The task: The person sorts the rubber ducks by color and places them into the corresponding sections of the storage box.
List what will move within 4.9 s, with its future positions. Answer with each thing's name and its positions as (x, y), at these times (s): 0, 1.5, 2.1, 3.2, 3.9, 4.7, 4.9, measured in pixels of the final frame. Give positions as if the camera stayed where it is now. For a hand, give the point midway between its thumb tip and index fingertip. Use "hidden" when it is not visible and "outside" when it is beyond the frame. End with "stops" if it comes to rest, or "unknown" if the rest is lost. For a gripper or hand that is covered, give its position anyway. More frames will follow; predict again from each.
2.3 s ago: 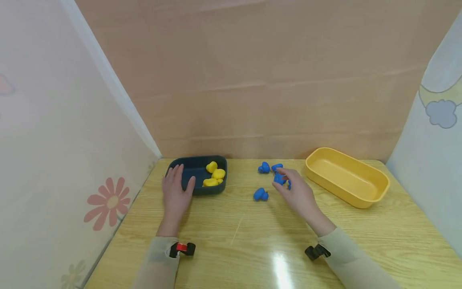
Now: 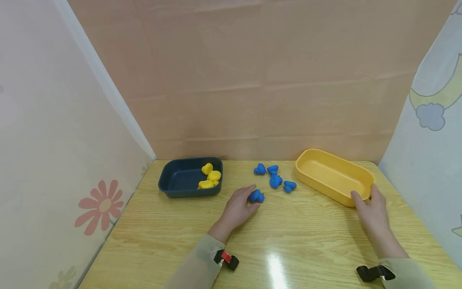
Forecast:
yellow plastic tray: (335, 177) (305, 178) (306, 179) (309, 176) stops
blue rubber duck: (256, 197) (254, 199) (263, 189) (286, 176) (299, 186) stops
left hand: (261, 196) (254, 201) (262, 191) (285, 178) (284, 177) (285, 199) (288, 203)
right hand: (375, 188) (342, 180) (345, 181) stops

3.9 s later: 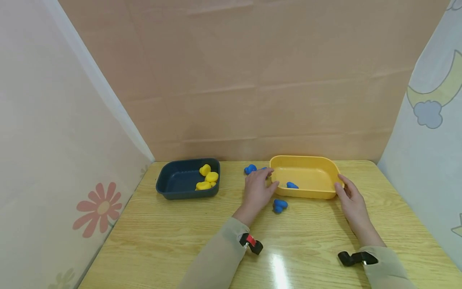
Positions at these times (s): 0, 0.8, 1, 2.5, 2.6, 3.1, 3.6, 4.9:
blue rubber duck: (280, 206) (280, 206) (280, 206) (281, 204) (282, 203) (278, 193) (276, 182) (279, 170)
left hand: (281, 177) (282, 199) (284, 203) (285, 207) (285, 206) (281, 196) (280, 184) (276, 178)

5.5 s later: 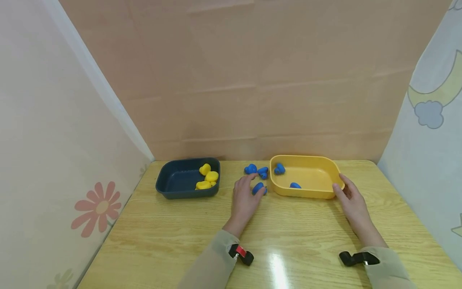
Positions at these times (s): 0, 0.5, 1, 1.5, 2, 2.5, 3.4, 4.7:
blue rubber duck: (259, 189) (259, 189) (259, 189) (260, 189) (259, 190) (260, 190) (260, 184) (271, 177)

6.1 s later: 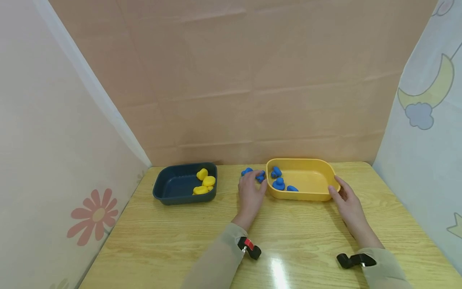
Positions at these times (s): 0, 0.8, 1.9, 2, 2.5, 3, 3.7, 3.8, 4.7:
left hand: (268, 177) (249, 173) stops

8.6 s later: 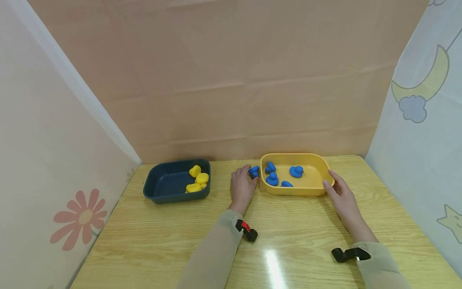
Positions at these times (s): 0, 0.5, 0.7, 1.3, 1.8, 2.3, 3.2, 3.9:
blue rubber duck: (254, 172) (253, 171) (252, 170) (251, 169) (252, 167) (256, 166) (272, 165) (293, 177)
left hand: (258, 173) (256, 173) (255, 173) (255, 172) (255, 171) (260, 170) (277, 168) unknown

